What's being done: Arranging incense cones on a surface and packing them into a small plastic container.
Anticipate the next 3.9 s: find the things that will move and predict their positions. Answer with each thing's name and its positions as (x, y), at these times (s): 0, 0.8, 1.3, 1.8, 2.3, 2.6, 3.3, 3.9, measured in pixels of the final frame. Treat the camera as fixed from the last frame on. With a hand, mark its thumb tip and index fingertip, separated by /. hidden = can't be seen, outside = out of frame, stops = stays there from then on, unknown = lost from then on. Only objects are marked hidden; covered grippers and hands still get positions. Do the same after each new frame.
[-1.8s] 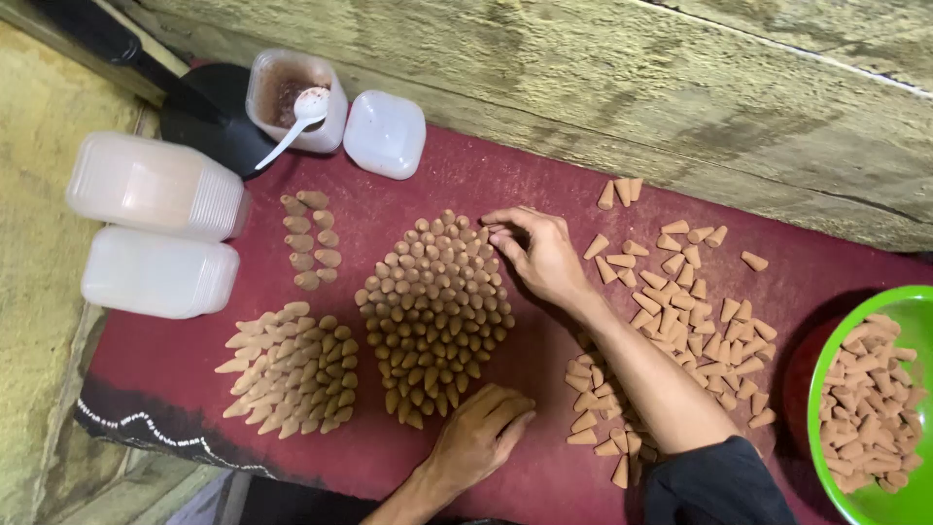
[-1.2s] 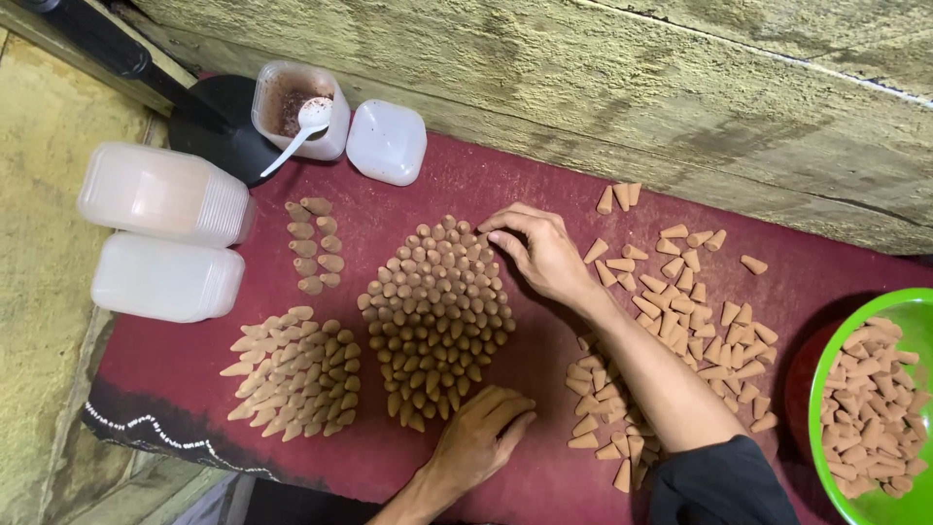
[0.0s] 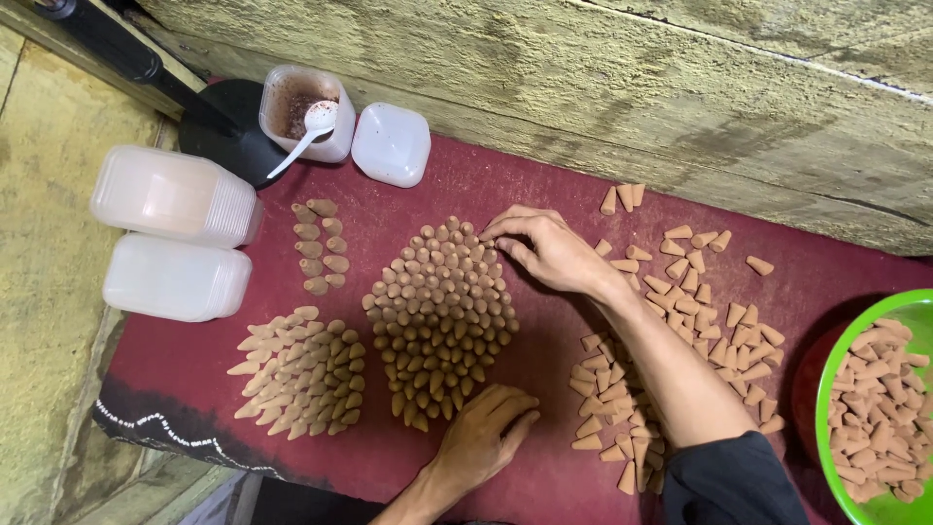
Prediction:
left hand: (538, 414)/(538, 404) (537, 411)/(537, 401) (537, 410)/(537, 403) (537, 410)/(538, 401) (538, 411)/(540, 403) (547, 416)/(547, 407) (689, 444)/(682, 384) (669, 429)/(679, 393)
right hand: (499, 244)/(483, 238) (491, 249)/(484, 240) (489, 247)/(487, 238) (490, 244)/(488, 235) (493, 246)/(492, 236) (521, 268)/(518, 251) (748, 468)/(791, 465) (736, 482)/(747, 472)

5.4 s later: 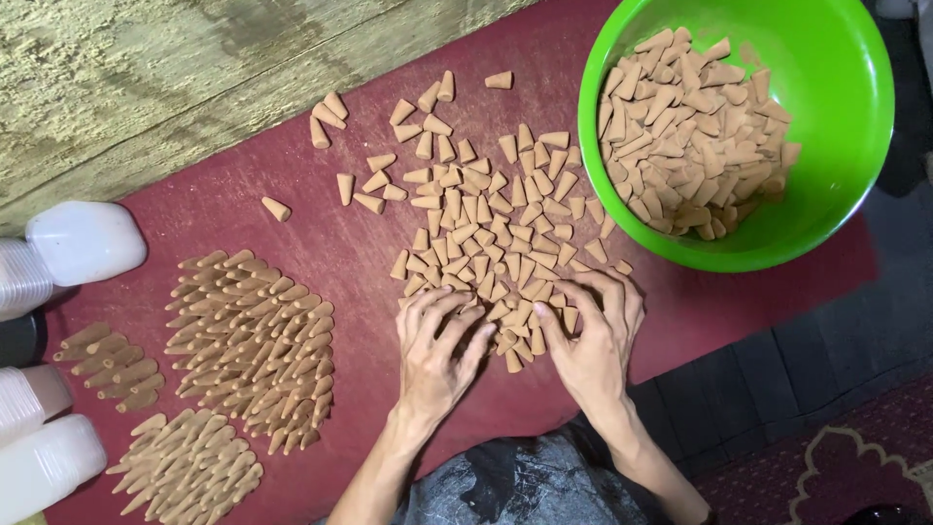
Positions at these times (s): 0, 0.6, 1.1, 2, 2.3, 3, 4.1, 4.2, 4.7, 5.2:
left hand: (491, 327)/(483, 313) (463, 338)/(446, 313) (426, 329)/(421, 315) (410, 319)/(379, 296) (426, 321)/(393, 301) (455, 224)/(433, 193) (442, 221)/(433, 219) (442, 225)/(437, 213) (461, 227)/(451, 213) (435, 238)/(428, 222)
right hand: (536, 305)/(558, 288) (512, 351)/(518, 347) (511, 347)/(515, 325) (440, 323)/(437, 289) (441, 338)/(449, 326) (443, 317)/(455, 286) (471, 226)/(469, 203) (472, 225)/(469, 208) (489, 231)/(484, 210) (487, 257)/(492, 244)

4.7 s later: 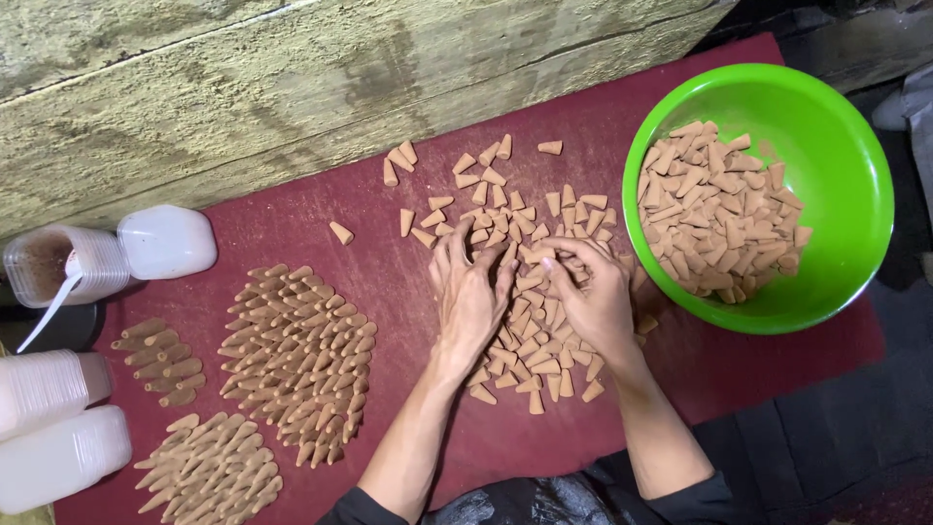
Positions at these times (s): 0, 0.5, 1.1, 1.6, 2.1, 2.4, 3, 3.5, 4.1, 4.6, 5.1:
handful of tan incense cones: hidden (487, 261) (440, 273) (428, 275) (397, 281) (392, 279) (406, 280) (419, 285) (452, 288) (449, 286) (416, 286)
left hand: (514, 267)/(504, 254) (493, 273)/(487, 259) (447, 278)/(439, 263) (432, 279)/(428, 266) (404, 283)/(396, 273) (398, 281)/(392, 272) (418, 278)/(408, 270) (430, 280)/(418, 271) (470, 282)/(456, 272) (465, 279)/(453, 270) (434, 279)/(417, 269)
right hand: (542, 272)/(541, 253) (539, 295)/(544, 284) (539, 243)/(547, 232) (507, 255)/(520, 249) (415, 251)/(419, 231) (434, 260)/(443, 254) (527, 308)/(527, 292) (497, 354)/(488, 341) (594, 275)/(596, 247) (578, 261)/(580, 249) (473, 285)/(486, 266)

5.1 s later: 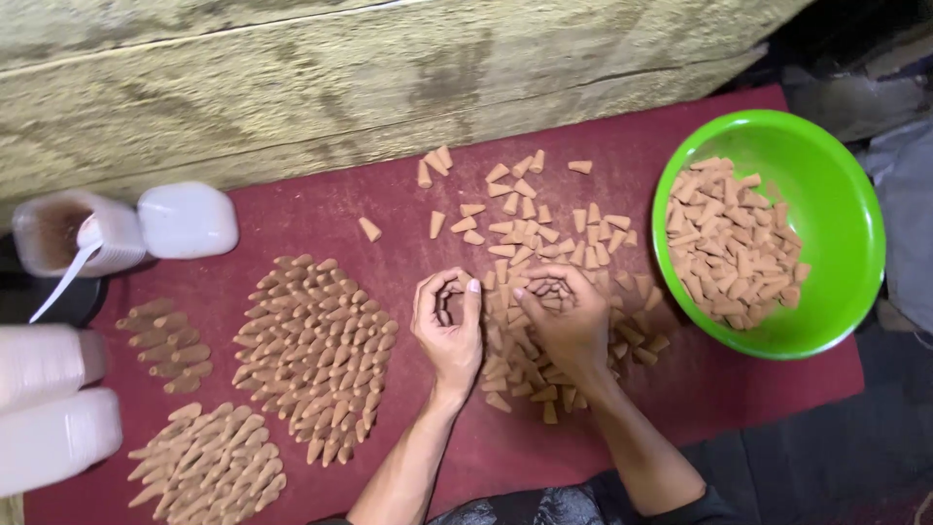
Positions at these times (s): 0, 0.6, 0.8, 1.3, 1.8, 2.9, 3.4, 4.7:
tan incense cone: (522, 283) (374, 281) (354, 286) (368, 303) (365, 280) (295, 254) (295, 254) hidden
handful of tan incense cones: (456, 287) (313, 347) (247, 353) (257, 352) (252, 356) (215, 386) (222, 384) hidden
left hand: (474, 281)/(459, 270) (338, 336)/(316, 334) (261, 354)/(237, 348) (266, 355)/(248, 347) (262, 355)/(245, 348) (223, 391)/(212, 377) (230, 389)/(218, 372) (251, 417)/(240, 408)
right hand: (513, 290)/(528, 273) (382, 288)/(372, 273) (360, 289)/(350, 278) (375, 305)/(366, 299) (376, 285)/(366, 276) (302, 255)/(293, 243) (316, 248)/(289, 234) (269, 249)/(263, 239)

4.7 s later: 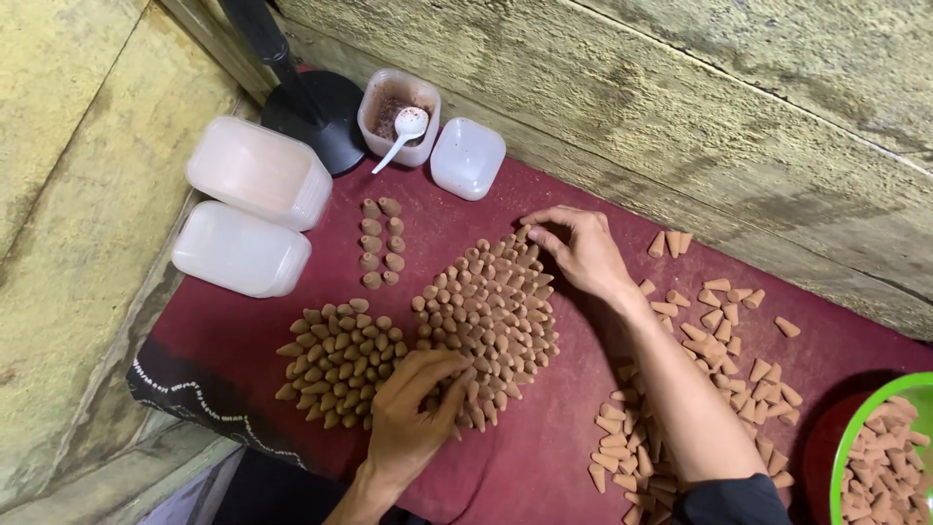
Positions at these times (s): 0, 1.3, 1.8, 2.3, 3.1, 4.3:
tan incense cone: hidden hidden (582, 246) (538, 236) (531, 240) (534, 242)
left hand: (469, 375)/(469, 363) (489, 376)/(490, 363) (493, 377)/(495, 366) (484, 377)/(483, 367) (485, 377)/(486, 366) (587, 467)/(583, 457)
right hand: (528, 236)/(522, 222) (575, 237)/(571, 219) (578, 256)/(573, 240) (541, 245)/(535, 230) (540, 245)/(534, 236) (629, 411)/(630, 385)

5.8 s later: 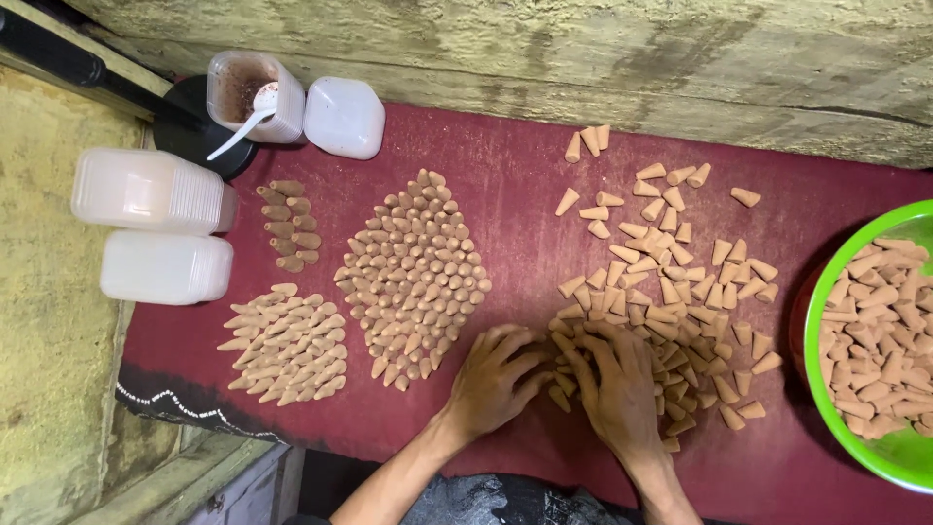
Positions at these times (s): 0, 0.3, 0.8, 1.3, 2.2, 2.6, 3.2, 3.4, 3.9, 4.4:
clear rectangular plastic container: (127, 187) (127, 187) (127, 187) (127, 187) (127, 187) (127, 187) (126, 183) (91, 180) (214, 277) (491, 407)
left hand: (547, 374)/(546, 356) (547, 374)/(545, 354) (570, 405)/(568, 385) (604, 397)/(603, 382) (204, 365)/(194, 354) (48, 243)/(25, 237) (53, 198)/(52, 195) (0, 202)/outside (128, 326)/(99, 304) (446, 440)/(427, 400)
right hand: (570, 356)/(578, 336) (576, 356)/(576, 333) (603, 361)/(606, 339) (648, 352)/(656, 334) (329, 373)/(303, 369) (195, 262)/(184, 234) (115, 242)/(87, 165) (84, 243)/(51, 161) (207, 361)/(203, 256) (503, 461)/(518, 397)

